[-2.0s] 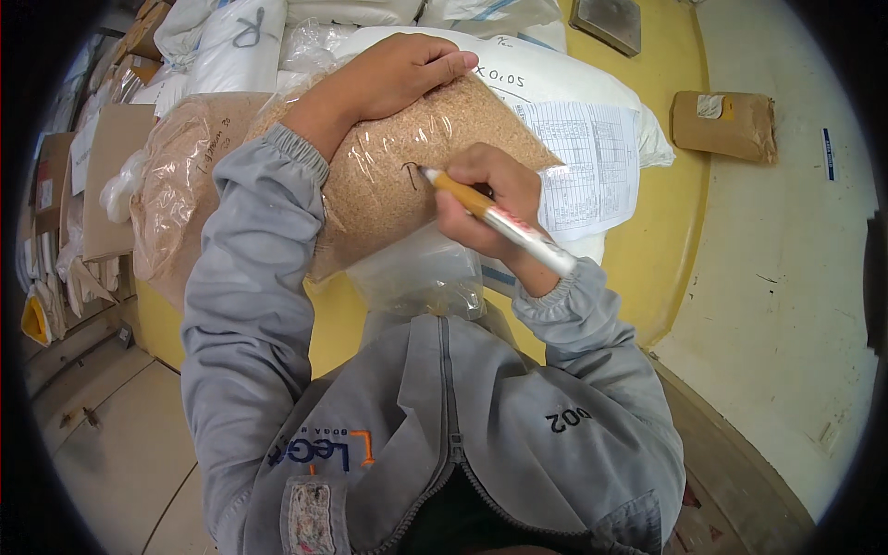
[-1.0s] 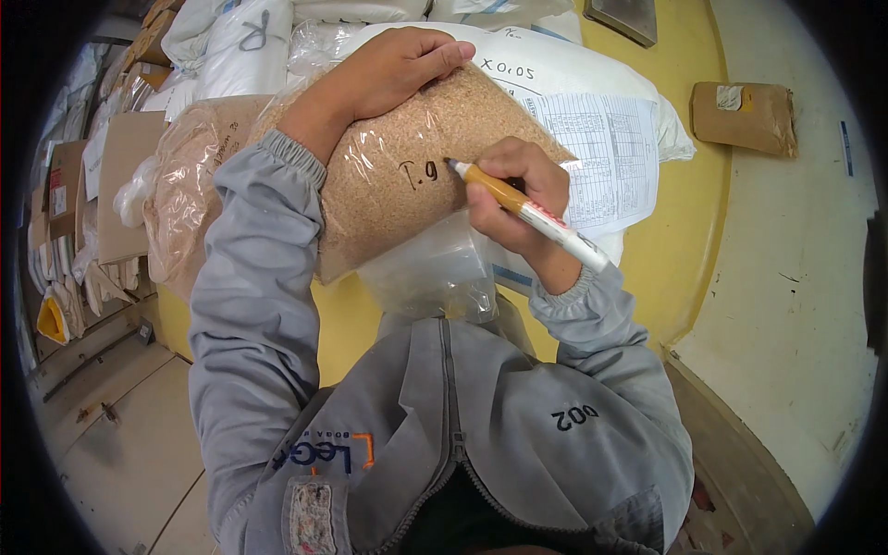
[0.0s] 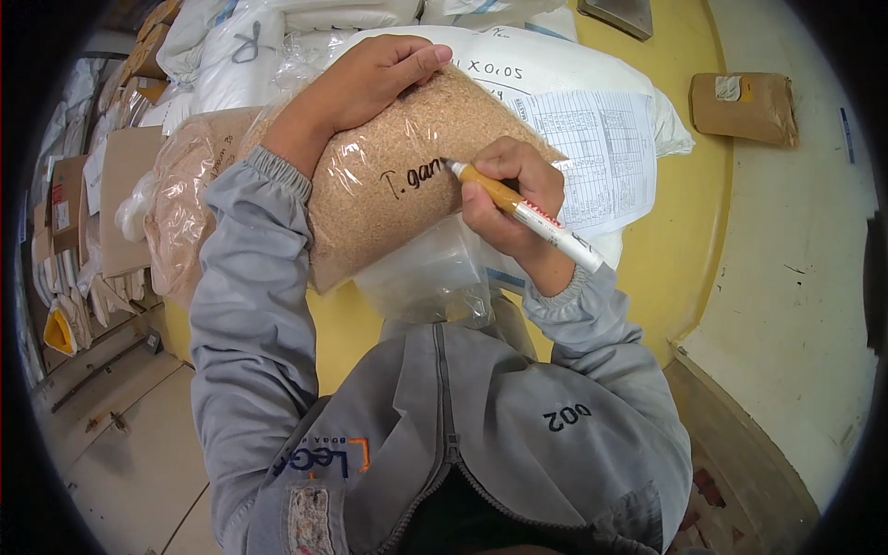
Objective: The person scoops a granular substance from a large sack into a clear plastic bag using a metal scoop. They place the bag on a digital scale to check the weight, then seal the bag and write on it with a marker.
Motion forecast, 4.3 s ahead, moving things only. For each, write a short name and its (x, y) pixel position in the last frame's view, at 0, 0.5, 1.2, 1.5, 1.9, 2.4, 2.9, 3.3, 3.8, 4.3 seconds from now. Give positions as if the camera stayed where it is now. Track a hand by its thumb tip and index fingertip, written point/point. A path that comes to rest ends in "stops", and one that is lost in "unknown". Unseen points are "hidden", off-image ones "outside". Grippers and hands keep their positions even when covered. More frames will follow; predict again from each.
yellow and white marker: (524, 214) (535, 214) (540, 207) (557, 210) (557, 202) (558, 199) (514, 243) (522, 238) (531, 237) (612, 274)
left hand: (449, 55)/(426, 85) (450, 55)/(425, 85) (445, 52)/(412, 82) (446, 53)/(412, 84) (442, 52)/(412, 82) (439, 52)/(410, 81) (440, 51)/(409, 82) (438, 51)/(410, 79) (439, 50)/(410, 79) (447, 58)/(434, 48)
right hand: (464, 191)/(487, 177) (475, 189)/(496, 177) (484, 175)/(504, 171) (504, 170)/(524, 174) (509, 168)/(529, 169) (514, 163)/(531, 164) (465, 216)/(485, 208) (474, 213)/(494, 205) (482, 208)/(503, 200) (575, 255)/(597, 231)

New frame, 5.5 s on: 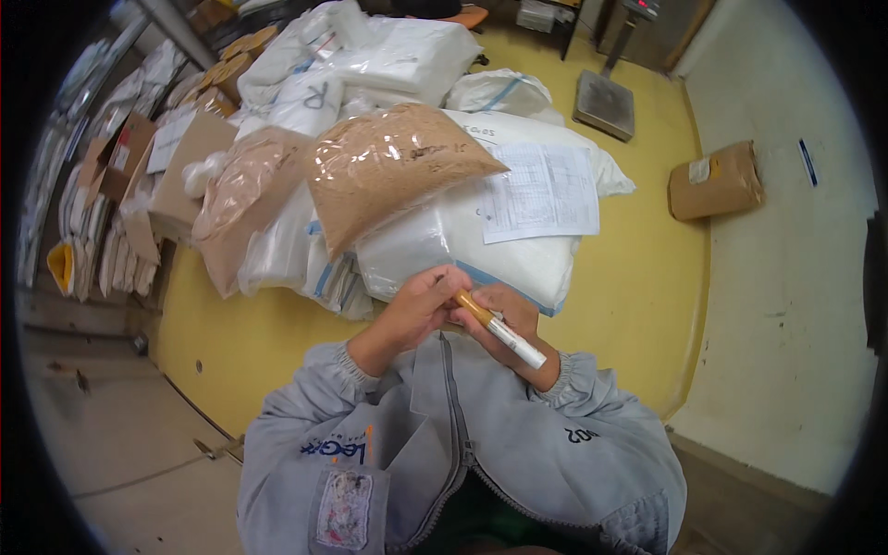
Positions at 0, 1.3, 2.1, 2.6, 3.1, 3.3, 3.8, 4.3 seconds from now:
yellow and white marker: (497, 327) (514, 212) (483, 208) hidden hidden hidden hidden hidden
left hand: (450, 274)/(466, 296) (515, 228)/(511, 210) (435, 302)/(435, 284) (324, 312)/(323, 304) (368, 325)/(370, 317) (407, 351)/(410, 344) (571, 409)/(568, 402) (585, 402)/(576, 396)
right hand: (461, 315)/(473, 301) (531, 331)/(528, 322) (488, 244)/(503, 252) (474, 214)/(487, 208) (514, 254)/(529, 248) (570, 338)/(578, 339) (546, 498)/(537, 505) (608, 463)/(598, 469)

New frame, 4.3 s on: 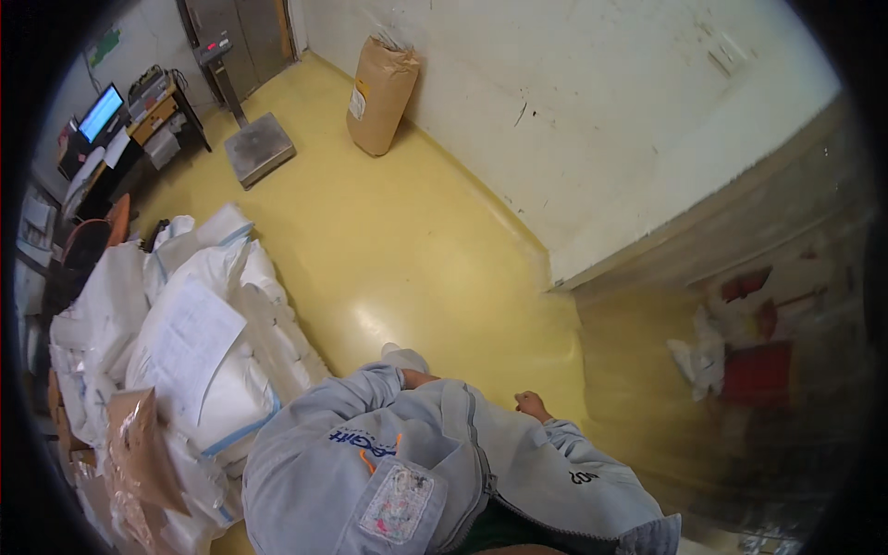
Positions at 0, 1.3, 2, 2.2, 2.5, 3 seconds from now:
brown paper sack with plastic liner: (382, 94) (382, 94) (379, 89) (362, 79) (381, 71) (383, 82)
left hand: (427, 393)/(421, 393) (332, 113)/(334, 120) (353, 17)/(355, 21) (347, 21)/(346, 26) (359, 10)/(357, 16) (353, 24)/(353, 27)
right hand: (517, 393)/(518, 404) (423, 84)/(428, 90) (407, 50)/(408, 53) (392, 42)/(393, 44) (389, 40)/(392, 42) (388, 50)/(388, 54)

